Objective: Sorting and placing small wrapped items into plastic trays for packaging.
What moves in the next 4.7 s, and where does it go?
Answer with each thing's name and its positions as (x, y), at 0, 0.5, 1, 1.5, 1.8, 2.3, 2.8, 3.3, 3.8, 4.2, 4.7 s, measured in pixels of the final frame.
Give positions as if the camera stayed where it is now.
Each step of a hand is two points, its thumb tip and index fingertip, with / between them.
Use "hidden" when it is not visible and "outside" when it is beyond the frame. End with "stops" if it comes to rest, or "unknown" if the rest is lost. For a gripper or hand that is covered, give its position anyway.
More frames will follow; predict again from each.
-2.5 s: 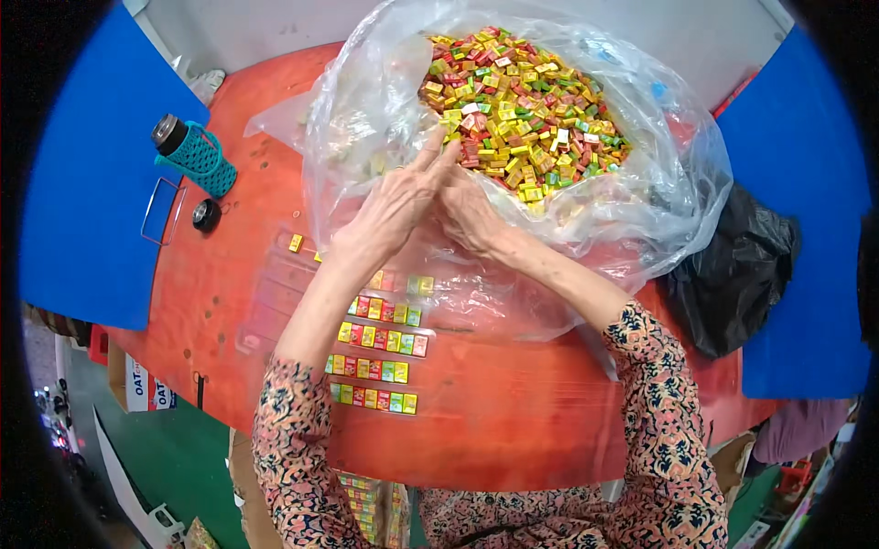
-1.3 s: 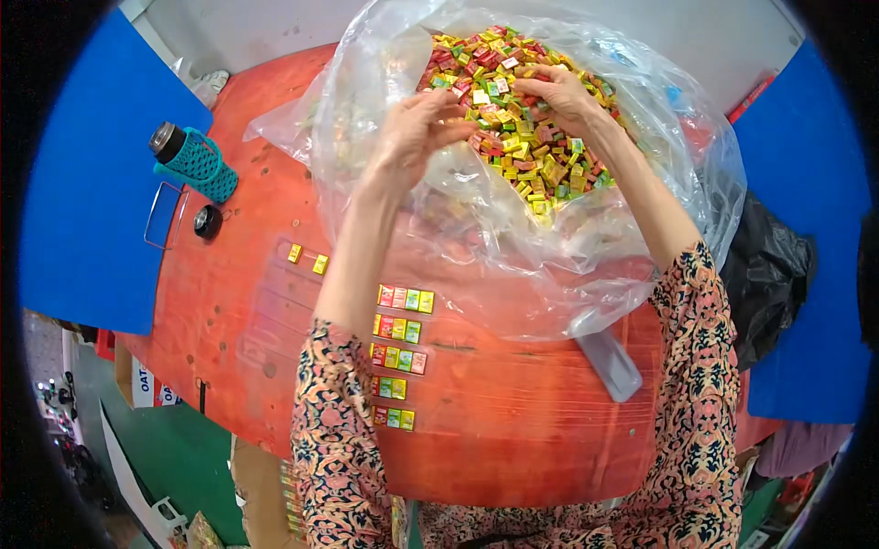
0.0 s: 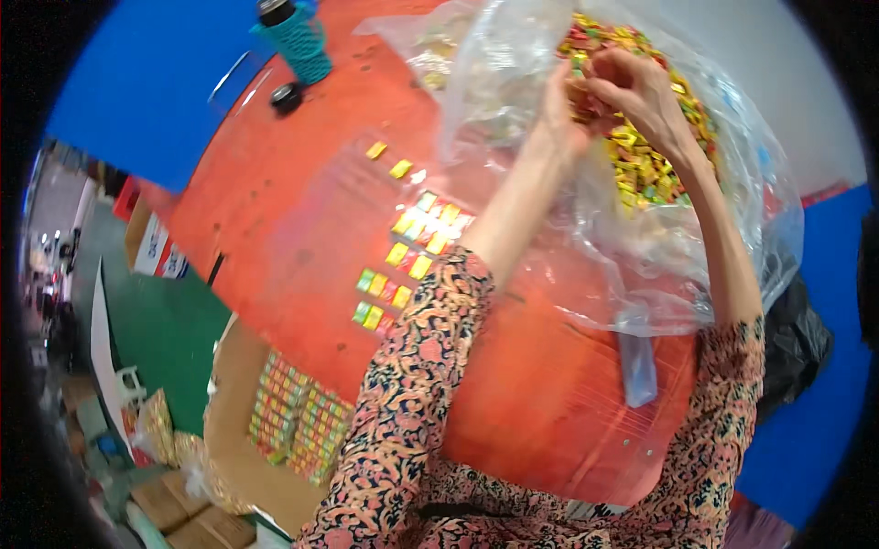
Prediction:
handful of wrapped candies: (582, 96) (402, 246) (326, 289) (346, 277) (328, 293) (300, 306) stops
red wrapped candy: hidden (385, 166) (380, 160) (323, 172) stops
red wrapped candy: hidden hidden hidden (332, 256) (381, 179) (406, 171) (392, 161) stops
left hand: (563, 58)/(600, 74) (378, 210)/(402, 210) (301, 268)/(330, 254) (322, 252)/(346, 242) (310, 268)/(338, 254) (279, 288)/(299, 272) (282, 284)/(303, 270) stops
right hand: (600, 82)/(600, 74) (416, 161)/(405, 142) (404, 156)/(403, 151) (349, 248)/(348, 233) (404, 179)/(404, 171) (433, 164)/(432, 162) (414, 155)/(408, 147) (407, 155)/(405, 145) (409, 154)/(411, 149) (408, 155)/(408, 147) (405, 153)/(402, 147)

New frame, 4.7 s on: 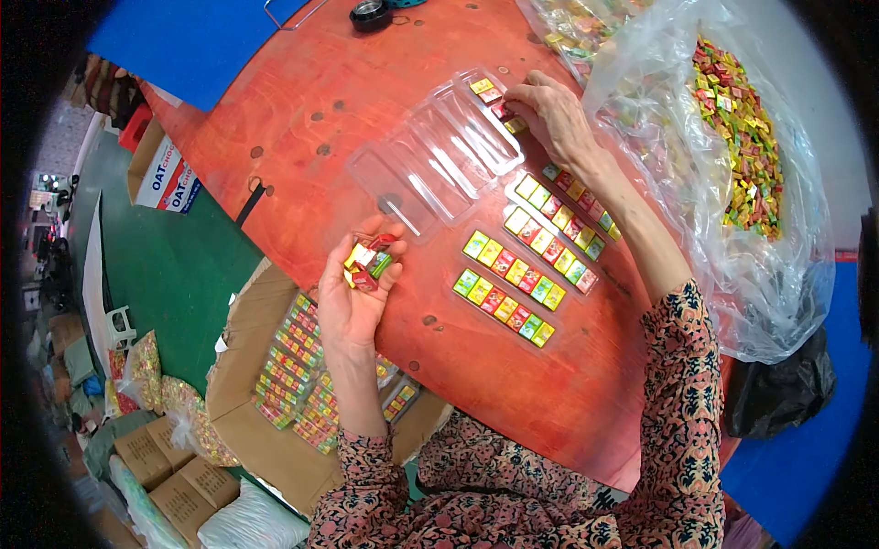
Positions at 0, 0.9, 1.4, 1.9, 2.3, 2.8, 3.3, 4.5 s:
red wrapped candy: (501, 108) (491, 103) (486, 98) stops
red wrapped candy: hidden hidden hidden hidden hidden (405, 189) (510, 109) (510, 121)
right hand: (515, 105)/(510, 97) (507, 102)/(519, 94) (521, 110)/(531, 103) (512, 110)/(535, 109) (459, 150)/(462, 137) (413, 201)/(406, 175) (517, 113)/(518, 99) (444, 208)/(438, 186)

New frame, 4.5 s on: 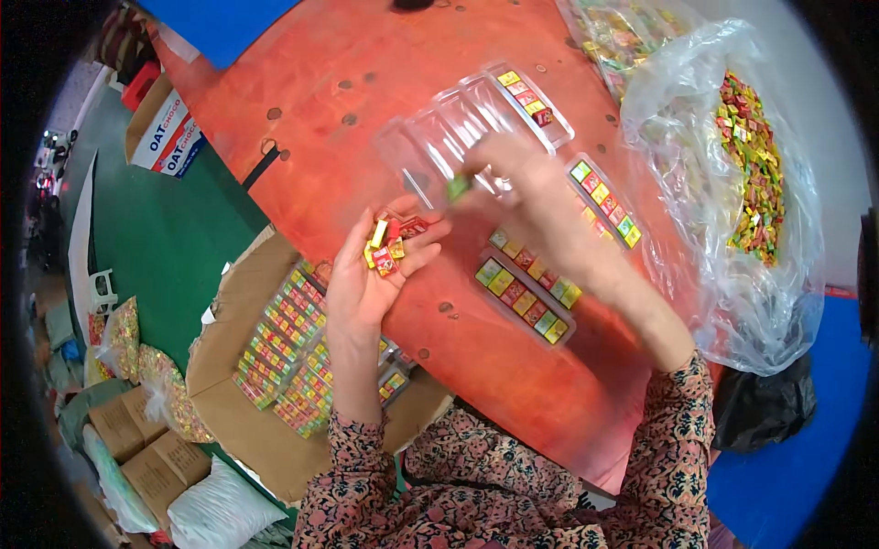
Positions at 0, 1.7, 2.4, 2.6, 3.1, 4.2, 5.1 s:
yellow wrapped candy: (508, 78) (508, 78) (501, 71) (505, 71) (528, 55) (527, 90) (553, 131)
green wrapped candy: (459, 185) (561, 121) stops
right hand: (478, 194)/(476, 170) (548, 92)/(546, 85) (508, 67)/(509, 59) (510, 69)/(514, 62) (521, 63)/(527, 53) (529, 96)/(524, 83) (558, 138)/(553, 133)

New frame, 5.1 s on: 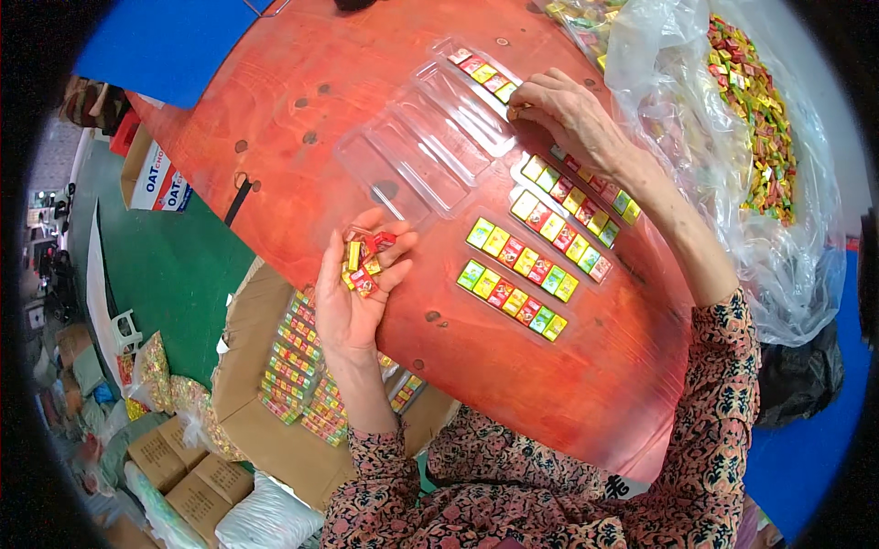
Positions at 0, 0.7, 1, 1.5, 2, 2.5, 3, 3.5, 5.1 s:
yellow wrapped candy: (514, 111) (511, 106) (511, 98) (495, 104) stops
yellow wrapped candy: hidden hidden hidden hidden (356, 252) (380, 197) hidden hidden hidden
left hand: (329, 234)/(375, 213) (326, 235)/(372, 213) (327, 236)/(375, 213) (316, 232)/(376, 209) (320, 232)/(360, 215) (337, 233)/(375, 221) (334, 239)/(354, 220) (334, 242)/(354, 231) unknown
right hand: (527, 116)/(522, 112) (528, 108)/(518, 102) (530, 102)/(518, 96) (391, 201)/(384, 183) (379, 263)/(365, 243) (382, 212)/(381, 177) (531, 152)/(524, 133) (735, 109)/(739, 110) (456, 26)/(465, 25)

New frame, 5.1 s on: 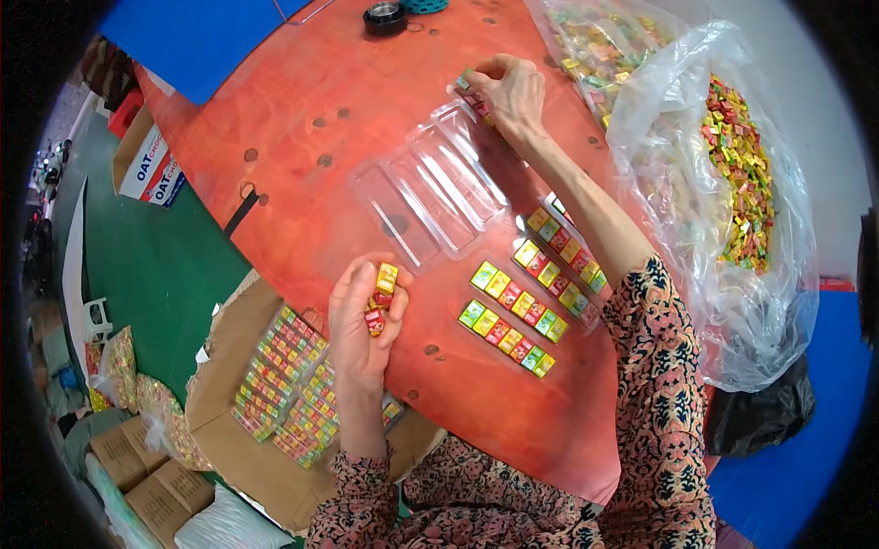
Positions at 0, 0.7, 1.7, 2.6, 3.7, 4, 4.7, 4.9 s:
handful of wrapped candies: hidden (374, 285) (369, 306) (366, 288) (365, 288) (367, 291) stops
right hand: (472, 72)/(480, 71) (441, 110)/(443, 100) (372, 297)/(363, 284) (470, 135)/(479, 132) (473, 144)/(491, 131) (473, 147)/(485, 140) (365, 267)/(363, 257) (424, 195)/(422, 185)

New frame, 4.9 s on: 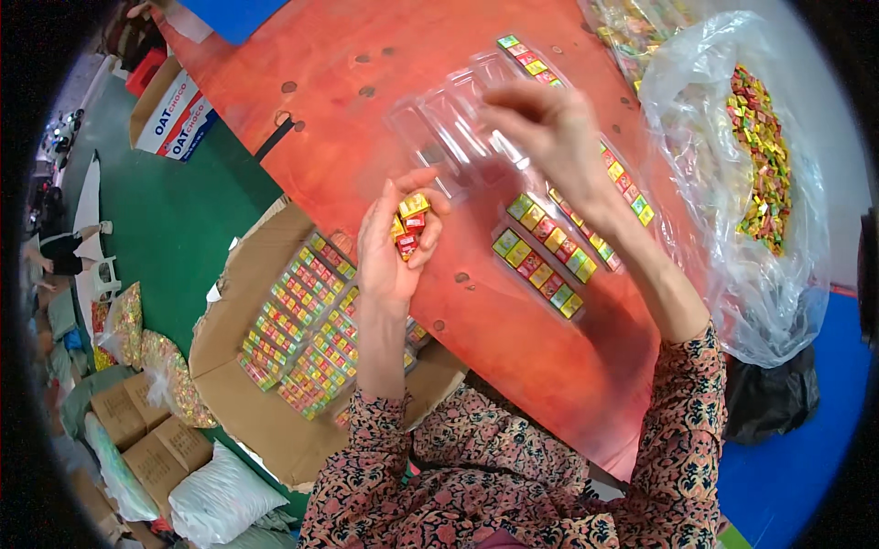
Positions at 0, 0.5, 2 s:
handful of wrapped candies: (409, 225) (407, 217) (398, 205)
red wrapped candy: (483, 107) (541, 110) (547, 132)
left hand: (380, 181)/(427, 176) (377, 178)/(428, 168) (334, 182)/(402, 149)
right hand: (488, 122)/(483, 113) (550, 94)/(548, 92) (439, 214)/(440, 198)

